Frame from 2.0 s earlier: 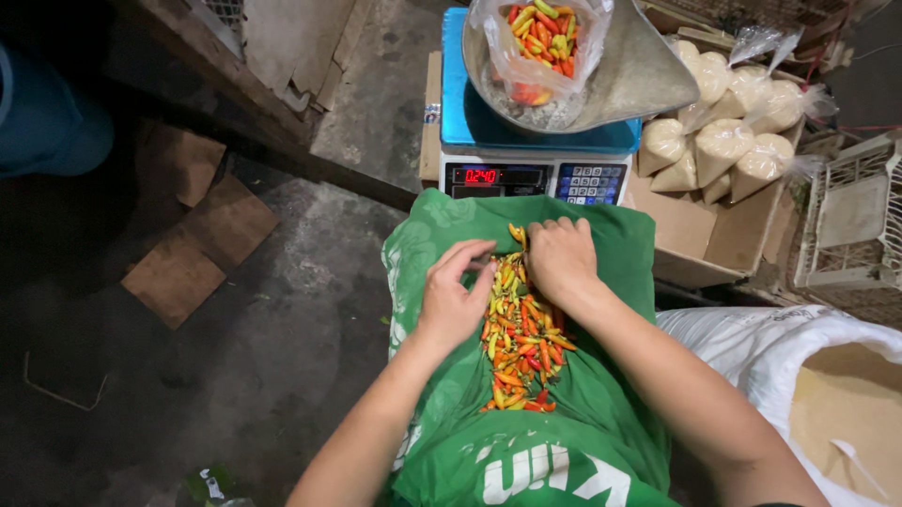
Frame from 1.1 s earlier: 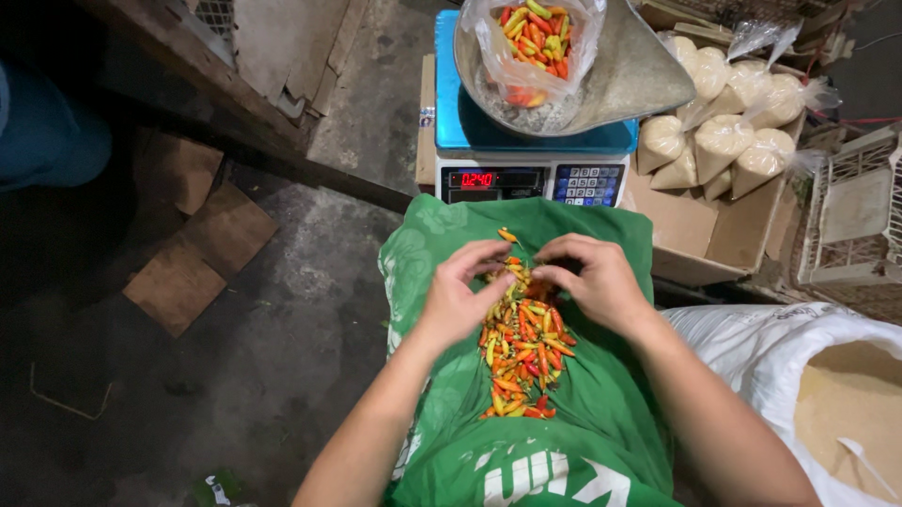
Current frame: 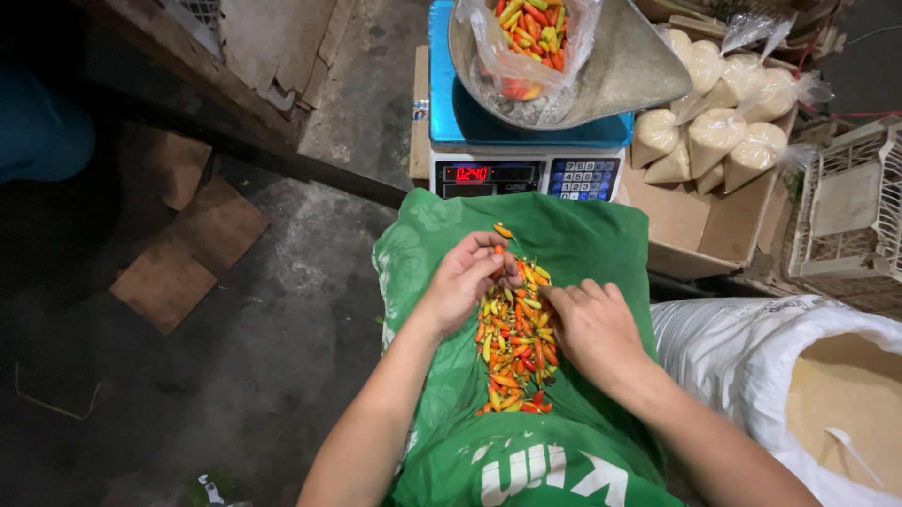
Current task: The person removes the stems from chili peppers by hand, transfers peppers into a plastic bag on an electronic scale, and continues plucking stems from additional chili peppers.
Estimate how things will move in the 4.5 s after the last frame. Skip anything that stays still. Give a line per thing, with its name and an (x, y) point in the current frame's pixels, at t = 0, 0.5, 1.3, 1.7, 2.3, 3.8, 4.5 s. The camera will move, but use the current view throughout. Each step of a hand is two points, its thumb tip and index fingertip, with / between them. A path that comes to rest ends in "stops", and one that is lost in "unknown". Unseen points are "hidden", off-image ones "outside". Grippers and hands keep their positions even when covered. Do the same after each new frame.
handful of chili peppers: (500, 253) (490, 255) (514, 275) (488, 255) (505, 267) (512, 277) (509, 278)
left hand: (498, 256)/(504, 244) (502, 260)/(509, 246) (522, 282)/(531, 270) (498, 254)/(501, 248) (527, 283)/(525, 254) (532, 294)/(535, 272) (531, 287)/(534, 281)
right hand: (553, 320)/(547, 296) (547, 311)/(549, 294) (551, 259)/(541, 263) (520, 296)/(523, 287) (536, 280)/(527, 267) (546, 284)/(546, 274) (546, 278)/(539, 276)

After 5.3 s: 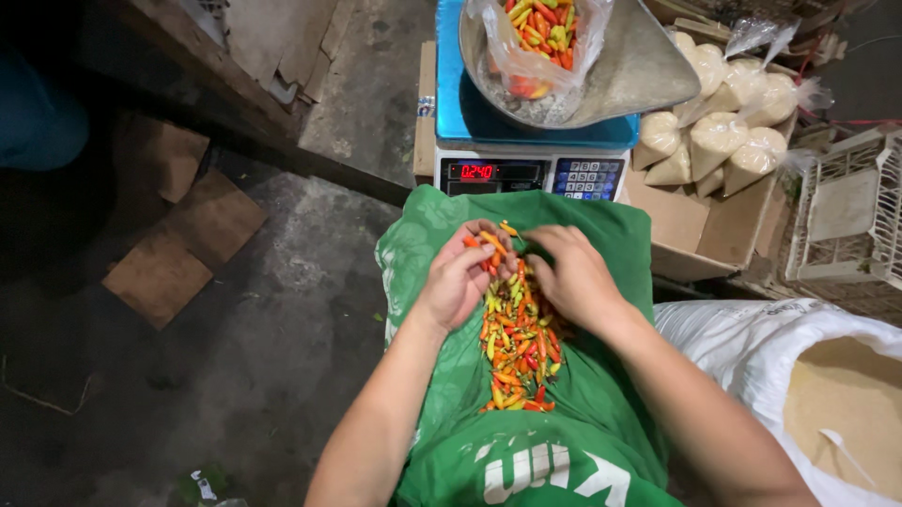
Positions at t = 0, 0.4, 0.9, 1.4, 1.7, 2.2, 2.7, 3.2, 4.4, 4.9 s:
handful of chili peppers: (488, 252) (486, 260) (508, 269) (499, 290) (491, 296) (494, 308) (512, 325) (511, 342) (486, 300) (497, 301)
left hand: (486, 246)/(496, 232) (495, 247)/(500, 243) (535, 276)/(537, 267) (528, 296)/(531, 300) (504, 280)/(518, 275) (504, 289)/(514, 294) (535, 325)/(548, 326) (535, 350)/(542, 356) (486, 276)/(498, 273) (521, 299)/(527, 294)
right hand: (535, 261)/(529, 238) (513, 248)/(513, 238) (544, 281)/(540, 268) (553, 299)/(545, 303) (550, 340)/(543, 324) (569, 328)/(571, 313) (562, 318)/(562, 290) (553, 333)/(545, 337) (542, 295)/(529, 279) (556, 289)/(546, 294)

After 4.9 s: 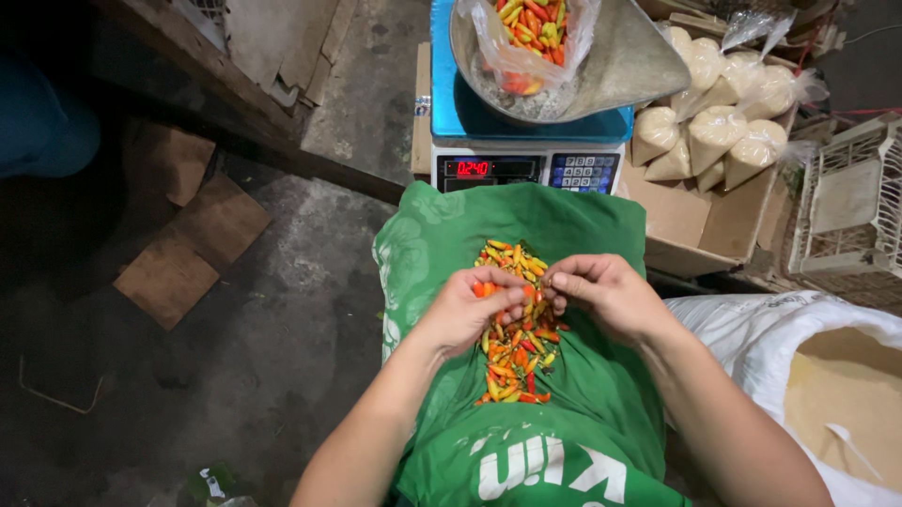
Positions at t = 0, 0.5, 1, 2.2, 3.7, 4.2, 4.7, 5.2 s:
handful of chili peppers: (495, 293) (485, 297) (514, 317) (499, 312) (498, 305) (486, 296) (497, 296) (505, 292)
left hand: (519, 291)/(524, 286) (494, 272)/(505, 268) (520, 294)/(535, 297) (504, 294)/(513, 289) (525, 315)/(532, 315) (484, 266)/(496, 272) (522, 307)/(523, 291) (534, 294)/(538, 289)
right hand: (553, 280)/(544, 286) (556, 327)/(558, 314) (543, 316)/(540, 288) (564, 341)/(555, 318) (550, 296)/(543, 300) (526, 303)/(534, 293) (537, 298)/(536, 292) (554, 284)/(548, 285)

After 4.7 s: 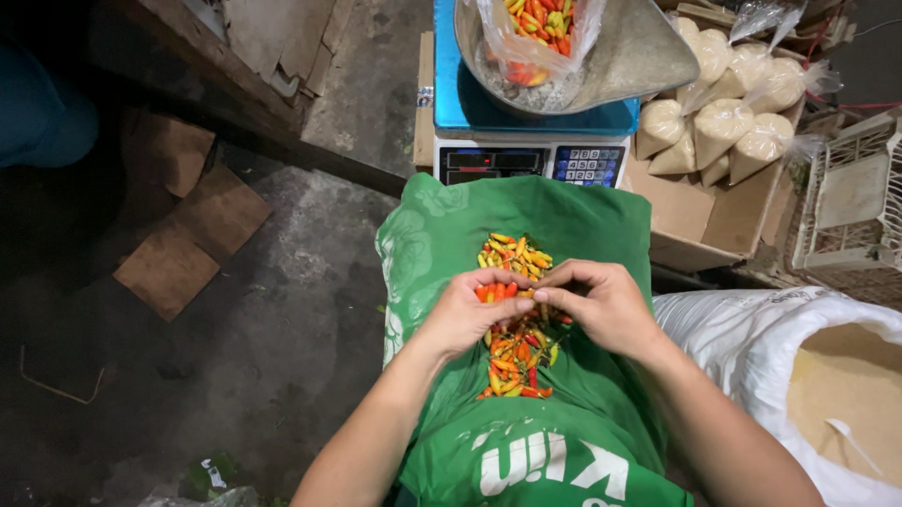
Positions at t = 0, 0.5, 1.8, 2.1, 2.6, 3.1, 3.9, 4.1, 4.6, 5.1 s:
handful of chili peppers: (500, 292) (509, 287) (500, 301) (507, 300) (504, 311) (499, 305) (474, 290) (484, 288) (500, 291) (490, 294)
left hand: (525, 303)/(527, 287) (538, 290)/(542, 285) (534, 297)/(541, 287) (534, 294)/(539, 291) (531, 304)/(537, 313) (515, 285)/(521, 290) (466, 256)/(488, 265) (503, 271)/(511, 265) (529, 299)/(533, 284) (503, 272)/(510, 272)
right hand: (541, 294)/(540, 288) (559, 280)/(552, 281) (569, 296)/(563, 272) (547, 306)/(552, 289) (547, 316)/(545, 310) (555, 287)/(555, 283) (546, 262)/(532, 242) (552, 272)/(544, 258) (547, 283)/(538, 285) (533, 349)/(537, 329)

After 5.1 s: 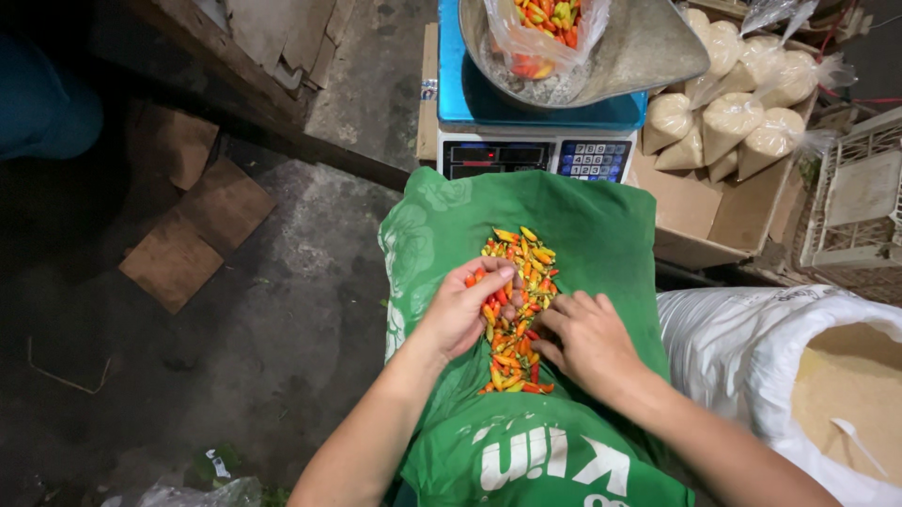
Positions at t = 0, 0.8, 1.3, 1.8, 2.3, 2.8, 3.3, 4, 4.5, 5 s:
handful of chili peppers: (492, 293) (499, 296) (489, 296) (492, 295) (504, 295) (492, 296) (510, 301) (504, 292) (494, 287) (497, 290)
left hand: (505, 271)/(513, 271) (527, 295)/(532, 296) (516, 292)/(522, 288) (493, 268)/(509, 269) (486, 260)/(515, 270) (485, 260)/(504, 274) (514, 269)/(527, 280) (535, 295)/(538, 291) (506, 267)/(524, 264) (508, 274)/(523, 263)
right hand: (535, 348)/(540, 327) (548, 300)/(549, 292) (553, 289)/(547, 300) (520, 362)/(508, 346) (538, 307)/(539, 279) (546, 336)/(543, 314) (558, 293)/(551, 278) (553, 281)/(546, 284) (550, 292)/(549, 272) (573, 301)/(558, 284)

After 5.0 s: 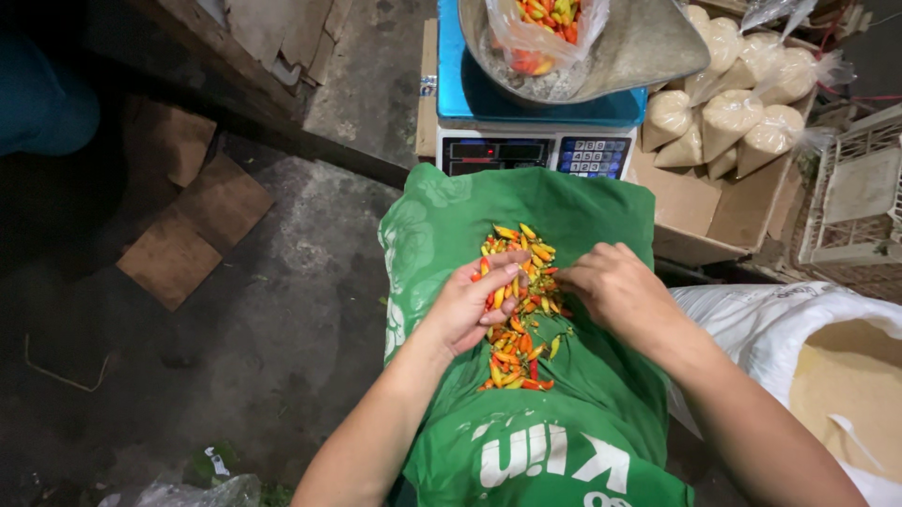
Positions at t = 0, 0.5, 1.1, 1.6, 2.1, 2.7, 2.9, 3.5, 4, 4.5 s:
handful of chili peppers: (499, 284) (517, 290) (511, 281) (545, 250) (611, 222) outside (560, 8) outside stops
left hand: (510, 269)/(526, 258) (544, 294)/(552, 287) (515, 262)/(534, 259) (541, 239)/(547, 227) (557, 239)/(576, 217) outside outside (474, 231)/(468, 207) (494, 270)/(494, 246) (488, 259)/(492, 234)
right hand: (575, 297)/(561, 280) (563, 290)/(567, 281) (549, 287)/(549, 283) (584, 225)/(524, 226) (591, 208)/(552, 197) outside outside/(583, 16) (533, 333)/(522, 263) (550, 281)/(541, 263) (522, 299)/(514, 275)

